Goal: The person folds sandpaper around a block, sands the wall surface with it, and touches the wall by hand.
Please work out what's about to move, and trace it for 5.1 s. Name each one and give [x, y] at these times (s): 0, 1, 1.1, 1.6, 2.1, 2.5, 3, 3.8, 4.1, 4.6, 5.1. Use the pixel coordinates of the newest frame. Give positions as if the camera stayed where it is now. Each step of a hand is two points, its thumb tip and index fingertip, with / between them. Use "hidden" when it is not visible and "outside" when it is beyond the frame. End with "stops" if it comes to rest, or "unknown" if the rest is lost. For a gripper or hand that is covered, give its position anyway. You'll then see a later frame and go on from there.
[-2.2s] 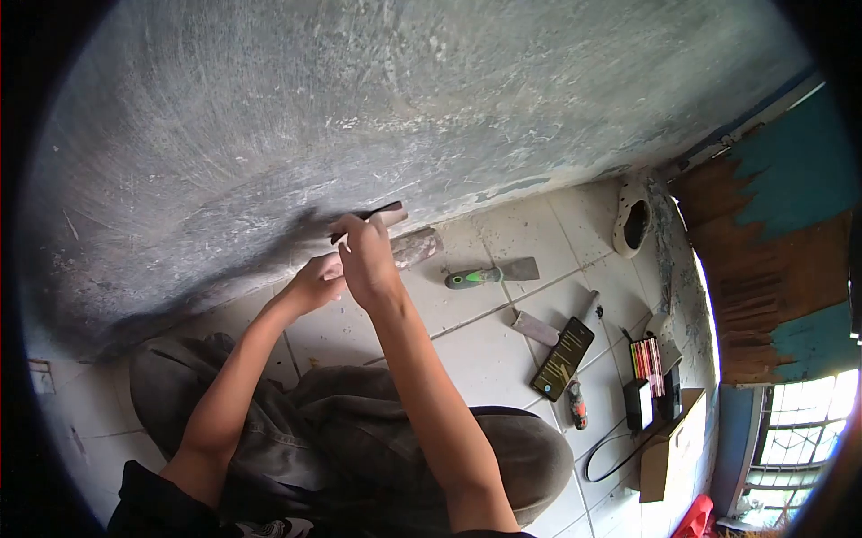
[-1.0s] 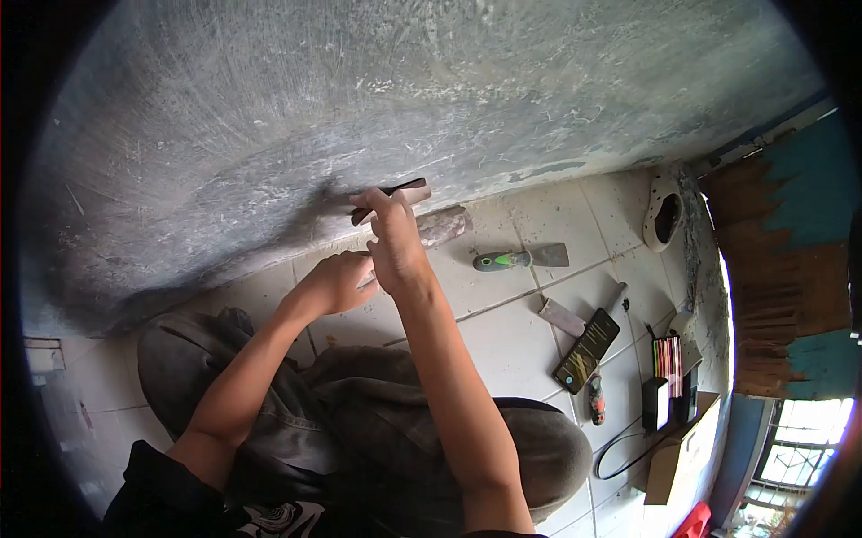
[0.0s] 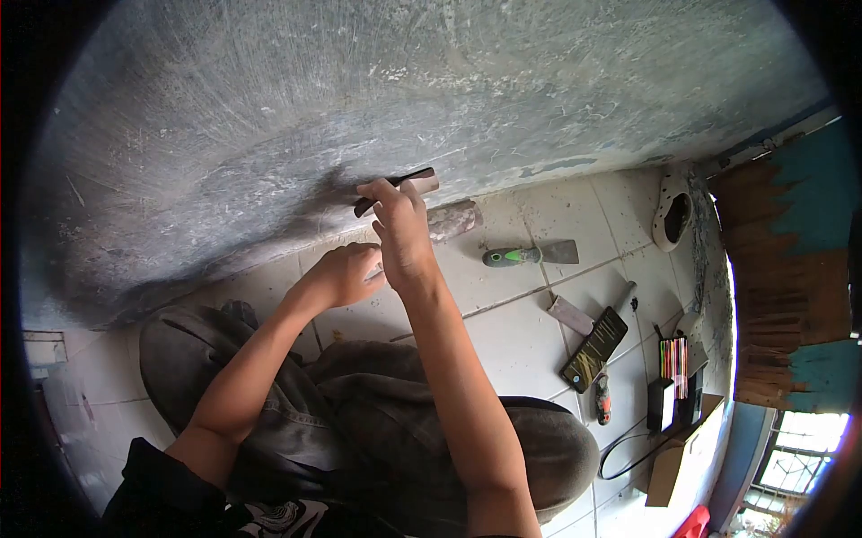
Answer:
folded brown sandpaper: [399, 190] [400, 190] [400, 191] [399, 191] [397, 190] [393, 189] [392, 193] [389, 192] [389, 192] [381, 192] [379, 192]
left hand: [381, 277]/[372, 268] [383, 277]/[377, 269] [384, 277]/[379, 269] [385, 277]/[379, 271] [385, 278]/[374, 270] [382, 276]/[375, 266] [380, 280]/[370, 267] [377, 243]/[372, 236] stops
right hand: [371, 184]/[372, 185] [374, 183]/[371, 183] [377, 181]/[373, 183] [381, 180]/[370, 180] [397, 173]/[378, 174] [373, 178]/[358, 171] [374, 177]/[355, 176] [367, 179]/[349, 181] [373, 178]/[353, 179] [375, 180]/[360, 182] [381, 178]/[367, 180]

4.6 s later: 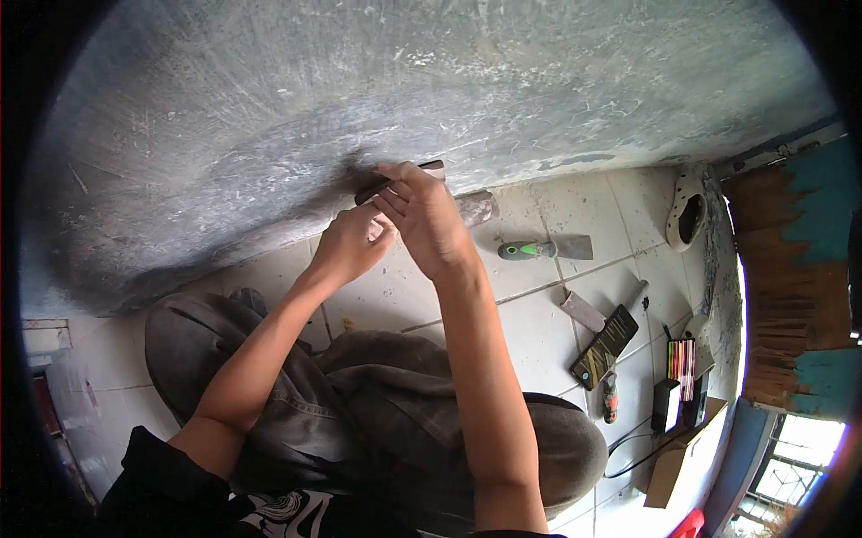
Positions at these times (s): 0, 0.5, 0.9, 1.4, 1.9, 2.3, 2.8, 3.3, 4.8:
left hand: [394, 227]/[388, 224] [392, 229]/[388, 220] [387, 220]/[394, 217] [377, 217]/[381, 208] [358, 204]/[347, 208] [364, 201]/[347, 207] [363, 194]/[359, 215] [363, 196]/[381, 203] [372, 202]/[382, 202]

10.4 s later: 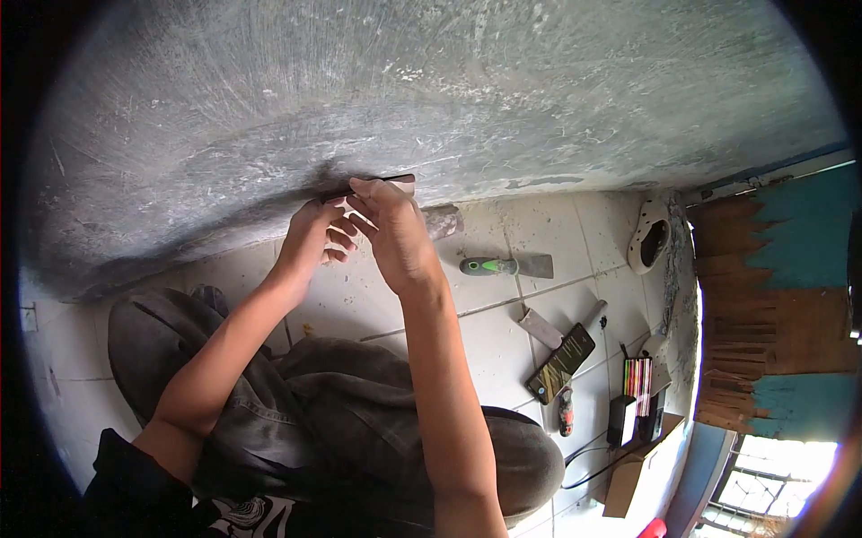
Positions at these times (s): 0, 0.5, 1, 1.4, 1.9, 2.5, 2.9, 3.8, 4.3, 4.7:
folded brown sandpaper: [368, 190] [367, 188] [367, 189] [368, 193] [413, 184] [345, 382] [361, 342] [369, 348] [357, 348] [350, 356]
left hand: [338, 206]/[347, 209] [339, 204]/[344, 210] [338, 204]/[345, 207] [321, 198]/[339, 205] [342, 196]/[350, 219] [327, 328]/[348, 331] [349, 320]/[350, 305] [349, 318]/[363, 309] [346, 314]/[356, 305] [354, 318]/[357, 313]
right hand: [366, 184]/[352, 184] [371, 182]/[354, 184] [373, 184]/[353, 183] [377, 183]/[367, 191] [433, 173]/[411, 190] [354, 381]/[364, 362] [370, 329]/[378, 320] [381, 321]/[385, 302] [361, 321]/[375, 306] [366, 319]/[373, 319]

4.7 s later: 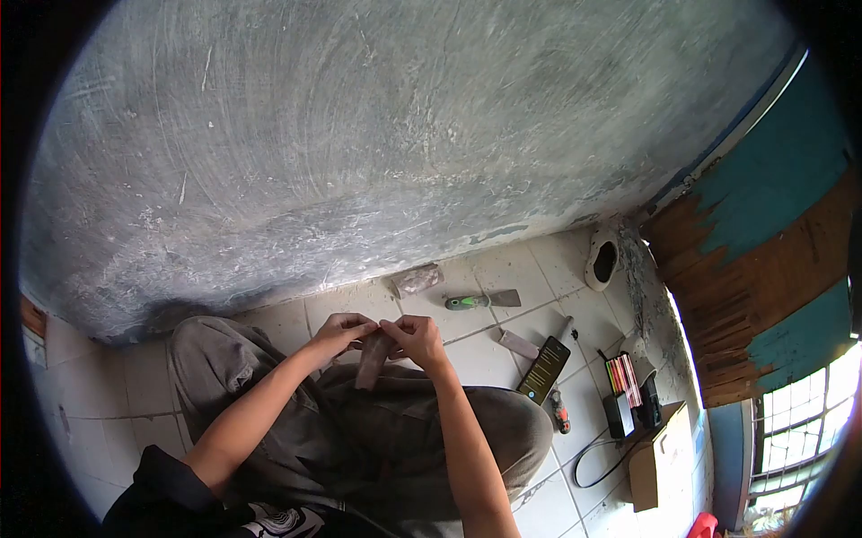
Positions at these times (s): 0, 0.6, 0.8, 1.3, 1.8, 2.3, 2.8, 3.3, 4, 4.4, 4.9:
folded brown sandpaper: [373, 356] [379, 357] [377, 358] [371, 357] [375, 356] [370, 352] [378, 347] [380, 344] [375, 338] stops

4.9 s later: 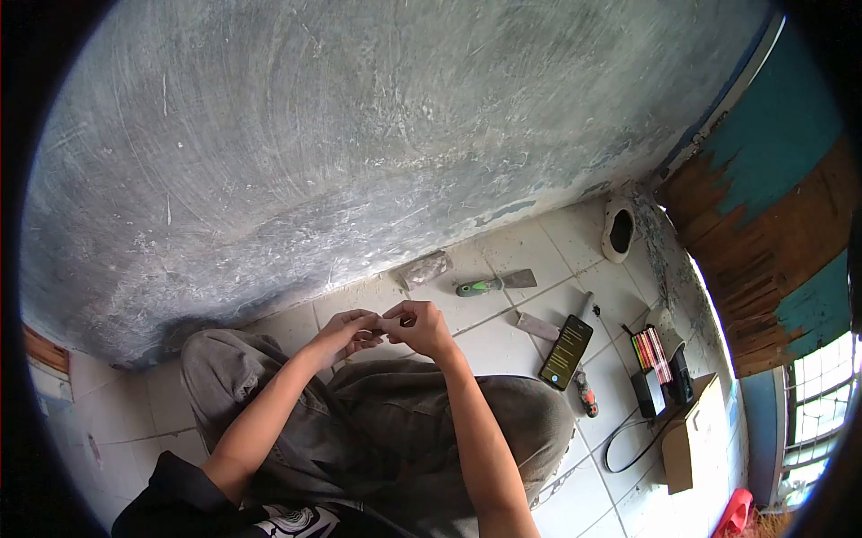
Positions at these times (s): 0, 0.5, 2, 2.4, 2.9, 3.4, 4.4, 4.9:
left hand: [375, 318]/[381, 322] [377, 325]/[382, 324] [377, 324]/[376, 317] [381, 336]/[377, 324] [380, 330]/[376, 314] [380, 327]/[373, 313] stops
right hand: [382, 323]/[387, 321] [387, 330]/[389, 321] [380, 328]/[391, 321] [384, 337]/[392, 324] [384, 334]/[398, 323] [389, 326]/[396, 311] [394, 317]/[398, 306] [397, 316]/[401, 312]

